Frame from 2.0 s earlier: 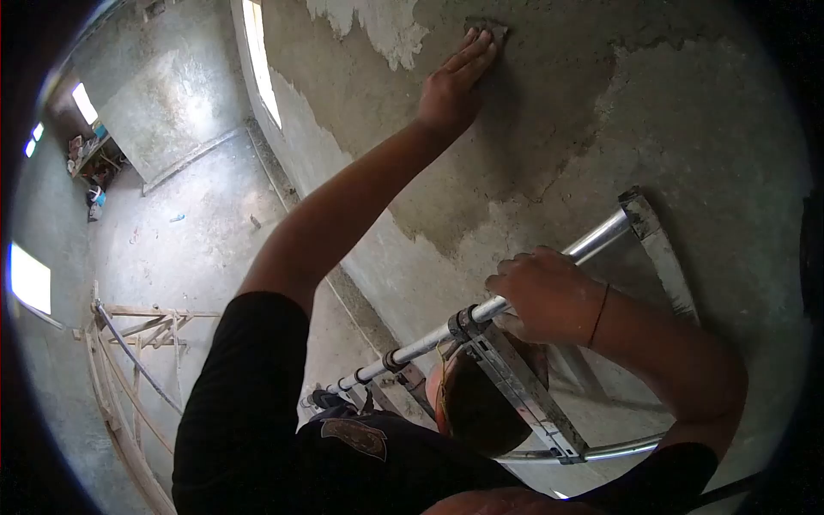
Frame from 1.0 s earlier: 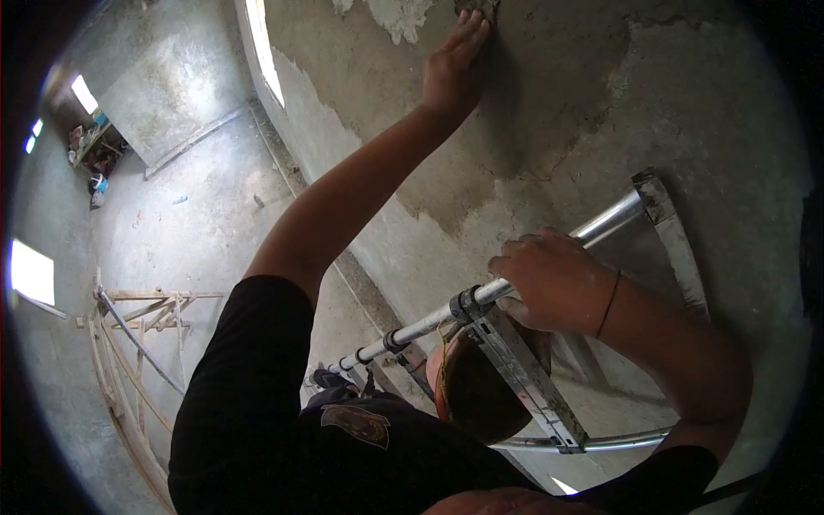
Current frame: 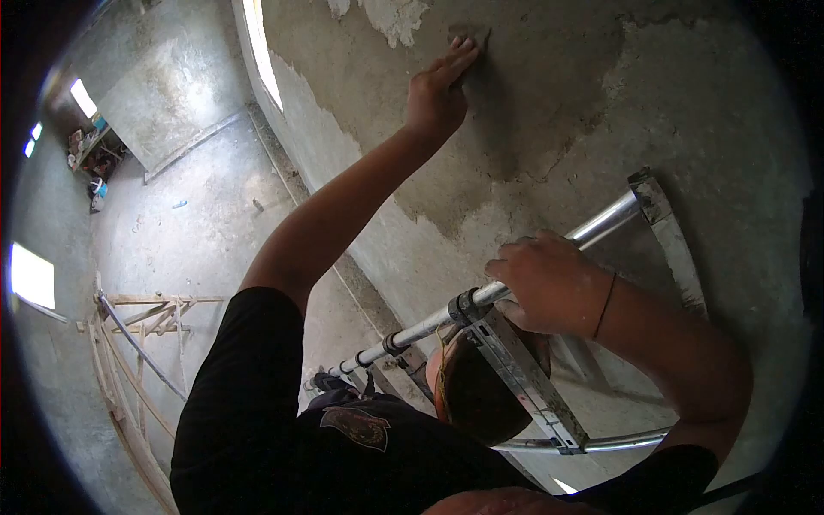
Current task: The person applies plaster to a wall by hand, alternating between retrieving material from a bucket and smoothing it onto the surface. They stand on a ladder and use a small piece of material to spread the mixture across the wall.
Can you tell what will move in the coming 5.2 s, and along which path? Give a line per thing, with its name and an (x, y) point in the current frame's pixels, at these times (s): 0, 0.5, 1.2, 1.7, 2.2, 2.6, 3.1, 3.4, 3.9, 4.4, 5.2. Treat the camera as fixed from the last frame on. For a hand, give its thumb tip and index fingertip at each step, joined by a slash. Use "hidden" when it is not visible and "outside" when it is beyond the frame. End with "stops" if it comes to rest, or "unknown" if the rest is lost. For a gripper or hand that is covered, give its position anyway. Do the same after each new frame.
cement-coated folded paper pad: (469, 37) (532, 4) (478, 62) (496, 70) (403, 259) (441, 319) (441, 307) (439, 302) (438, 308) (441, 309) (434, 300)
left hand: (451, 81)/(477, 55) (493, 26)/(536, 12) (443, 90)/(483, 82) (467, 103)/(500, 85) (388, 261)/(396, 232) (442, 334)/(432, 261) (440, 330)/(434, 274) (441, 323)/(449, 299) (434, 321)/(442, 292) (441, 327)/(451, 308) (437, 310)/(447, 296)
right hand: (516, 302)/(509, 279) (518, 303)/(510, 280) (518, 303)/(510, 283) (520, 304)/(511, 281) (494, 281)/(487, 235) (465, 315)/(458, 257) (466, 317)/(468, 295) (466, 313)/(460, 298) (460, 320)/(454, 286) (466, 318)/(473, 274) (494, 260)/(488, 239)

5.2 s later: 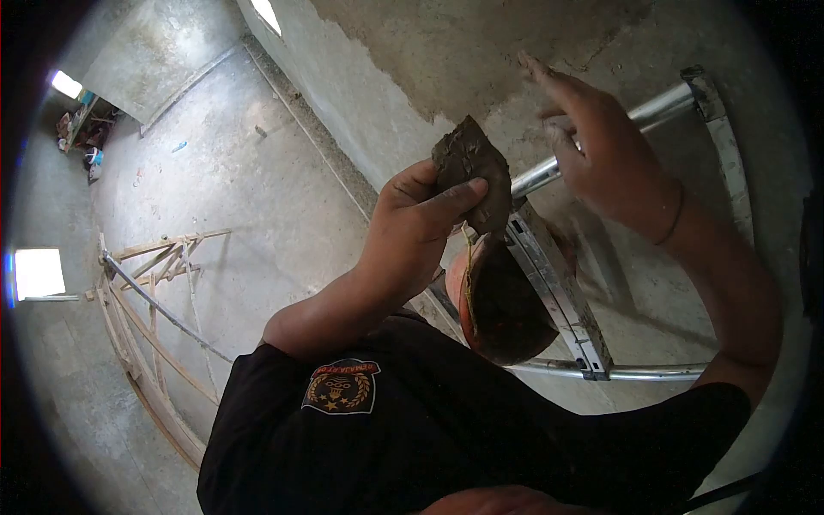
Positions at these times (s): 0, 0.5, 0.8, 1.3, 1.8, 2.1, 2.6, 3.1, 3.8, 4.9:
cement-coated folded paper pad: (474, 173) (486, 179) (502, 191) (476, 179) (483, 187) (490, 198) (479, 180) (472, 178) hidden outside
left hand: (478, 184)/(489, 169) (491, 196)/(499, 179) (503, 217)/(519, 191) (477, 197)/(486, 168) (477, 205)/(476, 161) (480, 211)/(479, 162) (464, 193)/(453, 156) (443, 157)/(477, 151) unknown
right hand: (539, 135)/(531, 112) (515, 160)/(518, 131) (511, 183)/(521, 162) (538, 138)/(524, 104) (513, 185)/(525, 152) (519, 176)/(530, 164) (515, 173)/(526, 134) (521, 134)/(518, 88) (527, 138)/(522, 97) (517, 160)/(508, 104)

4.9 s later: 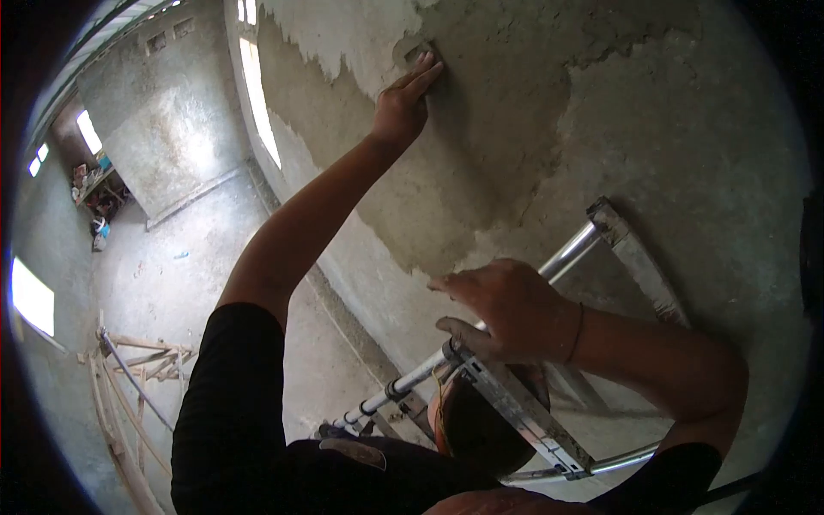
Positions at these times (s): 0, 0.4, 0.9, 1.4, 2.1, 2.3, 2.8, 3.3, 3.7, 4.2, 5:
cement-coated folded paper pad: (418, 58) (454, 15) (389, 215) (408, 288) (404, 307) (405, 301) (423, 311) (437, 313) (441, 316) (431, 323) (415, 314)
left hand: (416, 95)/(440, 68) (438, 42)/(466, 13) (374, 210)/(384, 197) (387, 280)/(389, 254) (375, 309)/(395, 283) (380, 306)/(393, 280) (403, 311)/(408, 284) (426, 330)/(413, 281) (445, 355)/(424, 313) (402, 331)/(394, 333) (356, 304)/(382, 287)
right hand: (448, 328)/(443, 285) (449, 328)/(440, 289) (457, 306)/(464, 272) (443, 304)/(445, 296) (466, 324)/(446, 298) (446, 315)/(452, 275) (446, 311)/(453, 284) (449, 313)/(448, 302) (454, 301)/(444, 300) (438, 328)/(443, 316) (452, 335)/(446, 319)

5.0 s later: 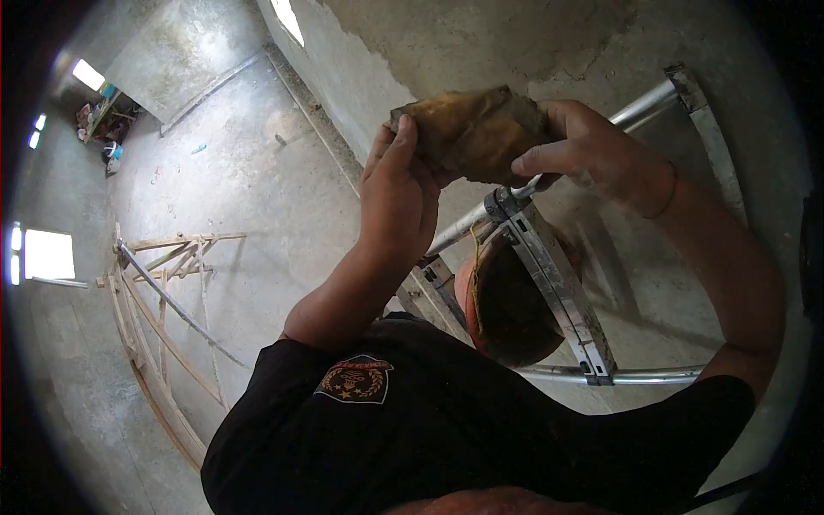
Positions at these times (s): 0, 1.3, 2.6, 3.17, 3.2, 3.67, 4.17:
cement-coated folded paper pad: (471, 134) (489, 132) (492, 137) (506, 131) (507, 130) (516, 136) (503, 150)
left hand: (401, 117)/(432, 105) (456, 153)/(445, 118) (474, 126)/(480, 115) (466, 135)/(455, 124) (465, 137)/(453, 125) (462, 146)/(451, 140) (466, 152)/(457, 145)
right hand: (519, 159)/(505, 149) (525, 139)/(526, 121) (514, 120)/(522, 119) (515, 125)/(514, 118) (516, 122)/(515, 115) (514, 125)/(515, 113) (512, 139)/(519, 136)

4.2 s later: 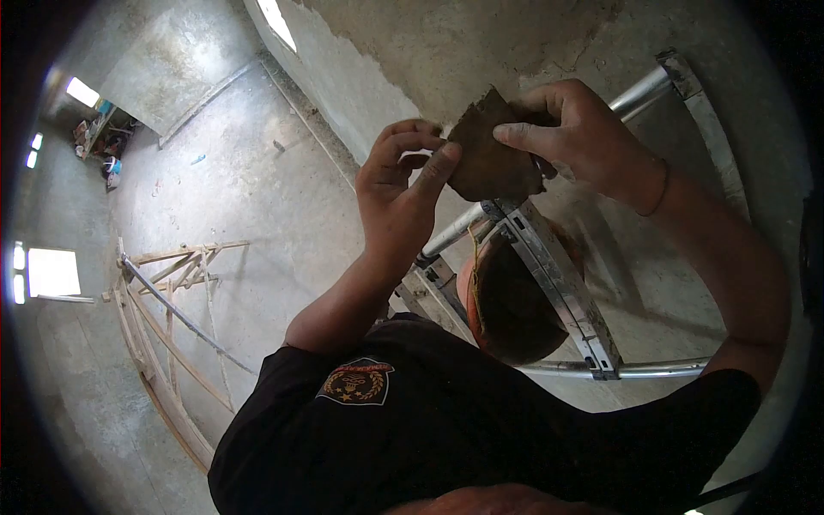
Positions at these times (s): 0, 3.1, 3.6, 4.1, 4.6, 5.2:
cement-coated folded paper pad: (492, 149) hidden hidden (502, 291) (350, 120) hidden

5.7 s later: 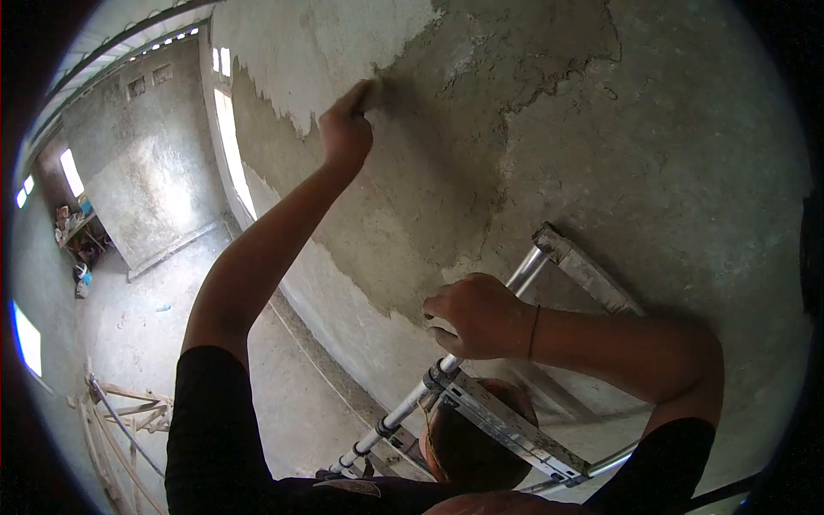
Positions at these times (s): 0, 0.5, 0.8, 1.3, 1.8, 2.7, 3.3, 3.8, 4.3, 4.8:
cement-coated folded paper pad: (371, 94) (473, 69) (355, 95) (427, 112) hidden hidden (421, 73) (419, 69) (394, 73) (339, 85)
left hand: (360, 113)/(365, 88) (441, 87)/(479, 61) (335, 113)/(353, 81) (400, 129)/(435, 103) (423, 49)/(435, 13) (415, 33)/(424, 0) (395, 85)/(422, 66) (398, 79)/(420, 59) (368, 98)/(394, 68) (328, 108)/(335, 80)

